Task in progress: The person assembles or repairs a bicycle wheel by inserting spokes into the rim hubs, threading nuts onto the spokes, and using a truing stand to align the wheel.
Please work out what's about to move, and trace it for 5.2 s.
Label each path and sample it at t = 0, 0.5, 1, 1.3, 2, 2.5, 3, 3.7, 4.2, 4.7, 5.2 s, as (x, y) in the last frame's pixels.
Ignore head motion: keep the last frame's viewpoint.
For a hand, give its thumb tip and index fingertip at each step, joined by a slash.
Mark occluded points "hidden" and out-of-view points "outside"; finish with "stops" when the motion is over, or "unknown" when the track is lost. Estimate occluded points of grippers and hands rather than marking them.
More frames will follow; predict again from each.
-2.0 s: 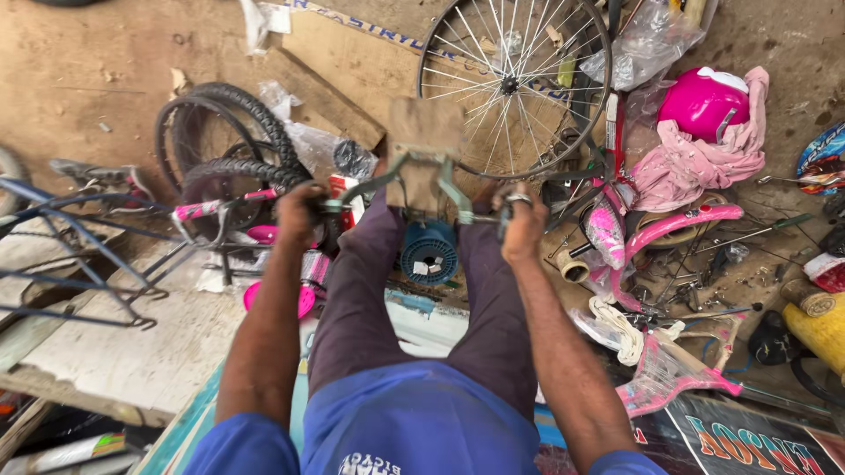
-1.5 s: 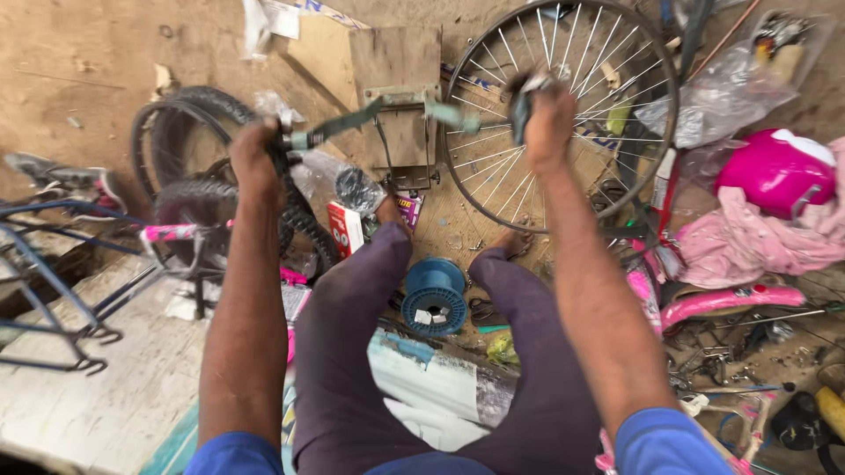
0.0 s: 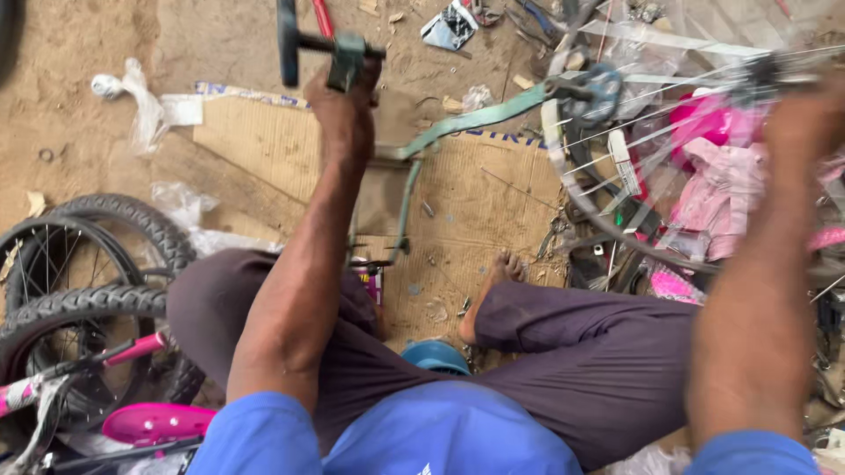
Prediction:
green metal truing stand with wooden base: (393, 156) (438, 93) (431, 85) (439, 100) (461, 87) stops
rusty spoked bicycle wheel without tyre: (755, 79) outside outside outside (835, 177) (687, 71) (609, 64) (635, 52) (624, 18) (665, 27) (643, 51)
left hand: (371, 60)/(371, 69) (397, 3)/(387, 10) (362, 0)/(368, 17) (363, 35)/(362, 32) outside outside outside outside outside outside outside
right hand: (688, 126)/(698, 120) (690, 226)/(700, 221) (662, 285)/(670, 276) (654, 245)/(656, 233) (588, 126)/(565, 99) (540, 73)/(508, 54) (500, 82)/(490, 68) (501, 83)/(485, 65) (484, 90)/(481, 56) (527, 74)/(498, 68) (530, 85)/(494, 48)

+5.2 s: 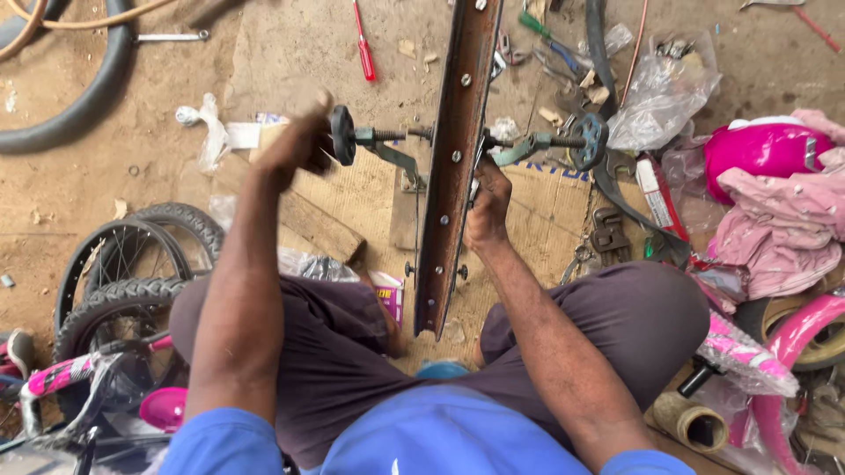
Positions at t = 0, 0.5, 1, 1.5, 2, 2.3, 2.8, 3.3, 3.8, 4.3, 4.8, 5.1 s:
rusty spoked bicycle wheel without tyre: (458, 137) (452, 139) (445, 134) (439, 129) (428, 133) (432, 144) (465, 140) (448, 149) (438, 158) (447, 164) (434, 160) (431, 158)
small ring-shaped metal spoke key: (473, 191) (472, 193) (469, 188) (463, 186) (451, 188) (460, 195) (647, 148) (611, 146) (545, 221) (504, 239) (465, 256) (465, 256)
left hand: (308, 89)/(326, 123) (327, 111)/(341, 138) (328, 114)/(346, 123) (339, 101)/(362, 109) (406, 188)/(413, 187) (425, 162)/(428, 164) (429, 159)/(423, 156) (426, 166)/(429, 167) (424, 166)/(425, 173) (434, 176)/(436, 179) (426, 173)/(431, 181) (428, 172)/(432, 173)
right hand: (480, 182)/(459, 162) (469, 177)/(459, 175) (468, 182)/(457, 169) (466, 177)/(460, 161) (464, 169)/(451, 163) (447, 172)/(453, 181) (631, 140)/(623, 134) (611, 133)/(585, 138) (552, 214)/(544, 199) (604, 150)/(581, 152) (606, 157)/(581, 138) (598, 153)/(570, 143)

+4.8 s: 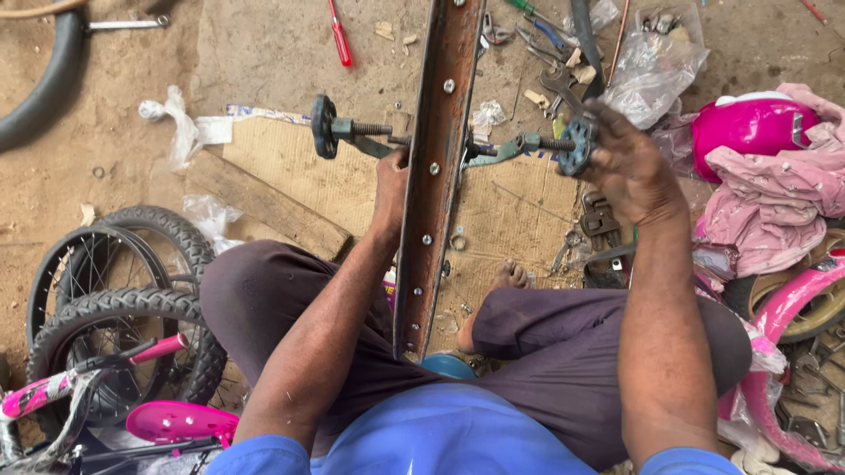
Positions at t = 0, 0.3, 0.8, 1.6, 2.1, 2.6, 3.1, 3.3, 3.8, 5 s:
rusty spoked bicycle wheel without tyre: (437, 145) (435, 143) (450, 140) (426, 130) (434, 139) (428, 137) (437, 140) (440, 145) (426, 141) (466, 147)
left hand: (430, 160)/(434, 167) (433, 159)/(436, 159) (447, 156)/(446, 159) (429, 167)/(431, 175) (424, 152)/(431, 164) (419, 149)/(424, 160) (429, 151)/(433, 163) (432, 155)/(436, 169) (437, 166)/(437, 172) (453, 153)/(453, 159)
right hand: (617, 137)/(589, 119) (610, 134)/(578, 124) (604, 115)/(581, 118) (639, 121)/(599, 119) (605, 125)/(580, 136) (604, 143)/(579, 123) (591, 149)/(584, 134) (595, 162)/(585, 137) (613, 139)/(582, 136) (605, 150)/(593, 129)

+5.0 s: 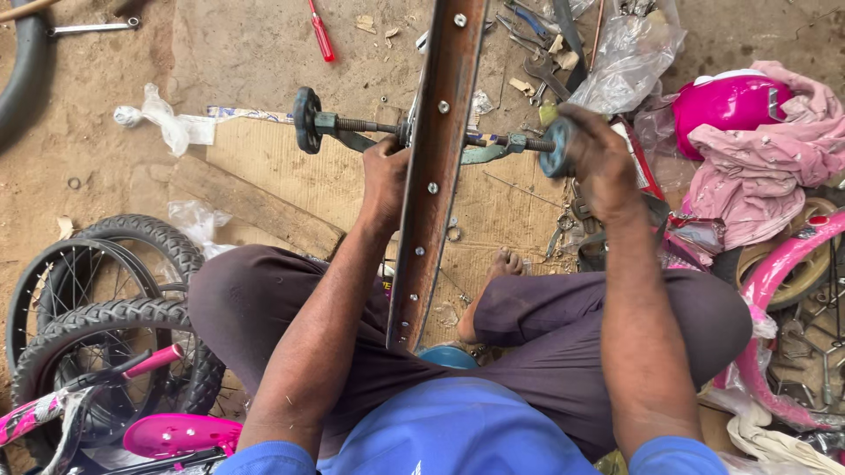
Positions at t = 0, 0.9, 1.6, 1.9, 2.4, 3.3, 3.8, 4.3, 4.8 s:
rusty spoked bicycle wheel without tyre: (434, 136) (420, 133) (422, 126) (458, 121) (431, 108) (434, 149) (429, 147) (434, 151) (446, 150)
left hand: (421, 144)/(423, 149) (415, 145)/(418, 148) (394, 140)/(401, 147) (395, 148)/(403, 157) (383, 155)/(388, 172) (419, 149)/(422, 156) (422, 152)/(426, 156) (425, 151)/(428, 150) (426, 158)/(430, 156)
right hand: (573, 130)/(561, 109) (579, 127)/(556, 112) (577, 125)/(551, 111) (569, 116)/(543, 119) (557, 132)/(550, 103) (572, 138)/(565, 111) (573, 155)/(555, 121) (597, 134)/(552, 126) (575, 146)/(551, 121)

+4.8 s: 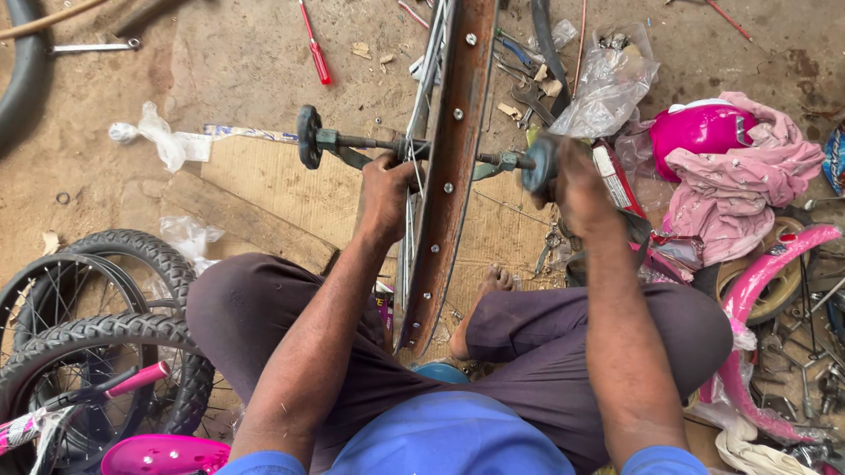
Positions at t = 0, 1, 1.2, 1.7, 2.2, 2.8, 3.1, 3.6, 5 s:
left hand: (418, 171)/(422, 170) (426, 171)/(428, 169) (428, 173)/(428, 168) (393, 166)/(381, 143) (336, 105)/(332, 106) (337, 115)/(331, 105) (332, 110)/(323, 103) (348, 103)/(338, 108) (339, 119)/(323, 103)
right hand: (558, 164)/(535, 141) (570, 136)/(530, 149) (559, 129)/(537, 145) (527, 163)/(538, 135) (520, 128)/(527, 121) (502, 149)/(506, 141) (497, 158)/(505, 144) (501, 173)/(511, 141) (504, 119)/(502, 118)

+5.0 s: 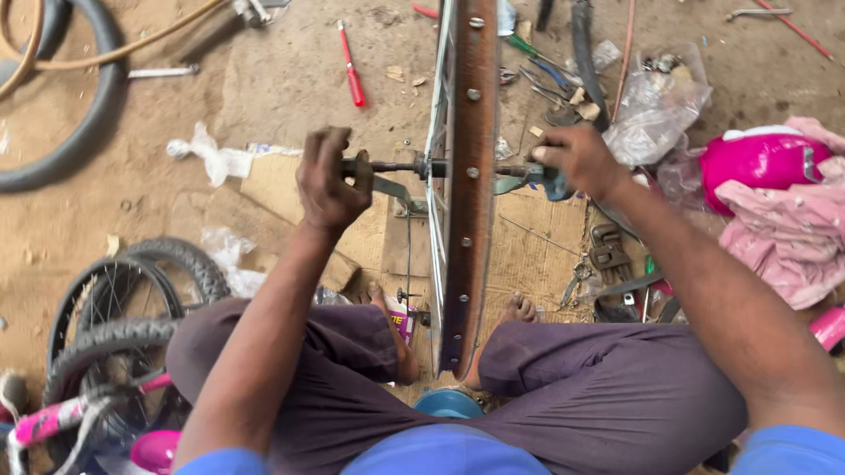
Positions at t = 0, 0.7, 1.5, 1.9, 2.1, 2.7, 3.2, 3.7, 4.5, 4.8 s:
left hand: (364, 146)/(349, 131) (390, 145)/(377, 130) (376, 131)/(358, 116) (408, 99)/(405, 75) (399, 274)/(407, 273) (431, 333)/(428, 309) (427, 333)/(424, 320) (417, 340)/(417, 314) (422, 344)/(422, 320) (421, 336)/(418, 317)
right hand: (533, 151)/(532, 149) (552, 158)/(554, 162) (531, 149)/(525, 148) (517, 161)/(539, 148) (521, 163)/(541, 145) (519, 157)/(533, 133) (466, 272)/(467, 259) (471, 284)/(464, 266) (474, 253)/(479, 234) (484, 221)/(487, 210)

